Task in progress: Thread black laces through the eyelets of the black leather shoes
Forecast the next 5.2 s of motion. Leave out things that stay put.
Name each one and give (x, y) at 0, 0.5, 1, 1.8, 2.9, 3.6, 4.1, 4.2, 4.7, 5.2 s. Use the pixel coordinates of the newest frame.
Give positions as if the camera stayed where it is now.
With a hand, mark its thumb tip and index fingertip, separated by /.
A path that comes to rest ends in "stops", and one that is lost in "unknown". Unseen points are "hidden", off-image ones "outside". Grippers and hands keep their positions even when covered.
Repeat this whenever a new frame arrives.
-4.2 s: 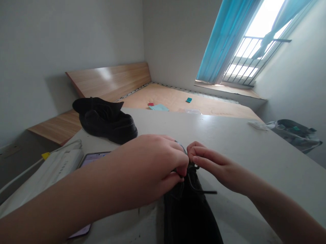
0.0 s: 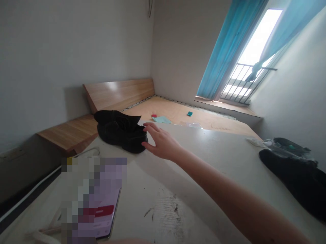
black leather shoe: (122, 138) (155, 159) (219, 214) (204, 206) (206, 211) (209, 211) (216, 204) (219, 205) (228, 210) (223, 208)
black insole: (119, 119) (154, 135) (201, 174) (203, 178) (207, 183) (218, 187) (244, 199) (241, 197) (231, 183) (264, 204)
black shoelace: hidden hidden hidden (226, 174) (222, 179) (231, 174) (238, 167) stops
right hand: (145, 144)/(142, 132) (176, 171)/(172, 163) (240, 201)/(237, 198) (222, 140)/(223, 151) (218, 178)/(222, 182) (214, 147)/(210, 156) (245, 180)/(239, 182) (240, 185)/(228, 182) (226, 194)/(234, 195) (264, 219)/(244, 202)

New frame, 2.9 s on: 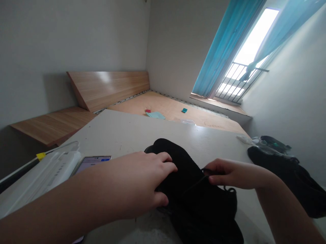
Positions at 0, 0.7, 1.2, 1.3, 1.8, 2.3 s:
black leather shoe: (191, 217) (192, 218) (199, 206) (202, 207) (201, 212) (201, 209)
black insole: (196, 182) (209, 185) (235, 199) (233, 196) (229, 183) (272, 212)
black shoelace: (211, 176) (221, 171) (229, 164) stops
left hand: (163, 199)/(177, 173) (167, 195)/(182, 162) (190, 191)/(190, 168) (190, 184)/(191, 169) (175, 166)/(180, 173) (172, 193)/(182, 182)
right hand: (208, 176)/(211, 180) (206, 143)/(200, 152) (235, 178)/(228, 179) (230, 183)/(218, 179) (215, 193)/(223, 193) (253, 221)/(234, 203)

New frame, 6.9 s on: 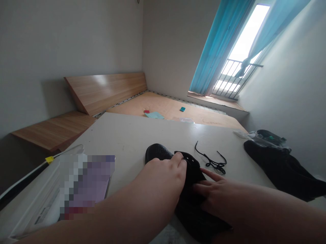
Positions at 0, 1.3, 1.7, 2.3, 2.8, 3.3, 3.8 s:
black leather shoe: (190, 190) (188, 202) (195, 204) (200, 194) (196, 189) (182, 186) (182, 186)
black shoelace: (214, 163) (214, 163) (214, 163) (214, 163) (208, 160) (203, 147) (195, 127)
left hand: (172, 186)/(185, 166) (172, 216)/(191, 168) (183, 195)/(187, 165) (198, 196)/(192, 174) (186, 202)/(187, 191) (191, 166)/(199, 150) (165, 100)/(173, 121)

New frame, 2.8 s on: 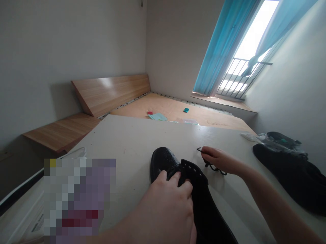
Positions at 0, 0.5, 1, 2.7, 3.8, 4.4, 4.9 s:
black leather shoe: (200, 200) (184, 197) (184, 197) (184, 197) (189, 202) (190, 201) (187, 200)
black shoelace: (213, 166) (207, 153) (198, 131) (169, 150) (171, 149) (166, 149) (195, 167)
left hand: (189, 216)/(189, 202) (194, 176)/(203, 157) (164, 104)/(173, 128) (124, 91)/(127, 80) (185, 174)/(187, 174) (186, 167)/(186, 171) (193, 131)/(196, 137)
right hand: (198, 155)/(203, 160) (188, 164)/(194, 172) (213, 139)/(222, 160) (225, 135)/(221, 131) (194, 170)/(197, 178) (189, 170)/(194, 178) (204, 135)/(206, 153)

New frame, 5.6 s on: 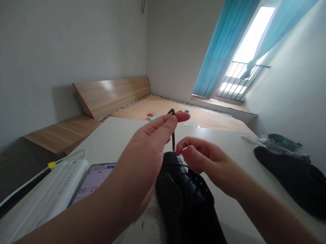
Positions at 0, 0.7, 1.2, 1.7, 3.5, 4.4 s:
black shoelace: (183, 166) (180, 164) hidden hidden hidden (212, 181)
left hand: (173, 116)/(182, 115) (172, 131)/(164, 129) (169, 163)/(166, 179) (158, 172)/(155, 182) (188, 136)/(190, 131) (177, 154)/(174, 161)
right hand: (184, 144)/(180, 155) (175, 149)/(180, 165) (167, 171)/(180, 178) (173, 170)/(178, 179) unknown

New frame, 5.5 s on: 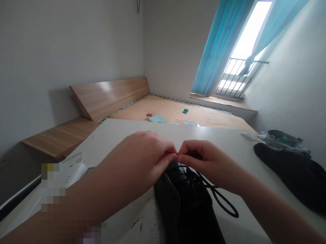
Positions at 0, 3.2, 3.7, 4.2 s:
black shoelace: (209, 187) (175, 170) (169, 173) (169, 174)
left hand: (172, 156)/(173, 163) (138, 92)/(128, 120) unknown
right hand: (174, 159)/(182, 167) (222, 109)/(226, 114) (253, 97)/(255, 97) (220, 116)/(212, 118)

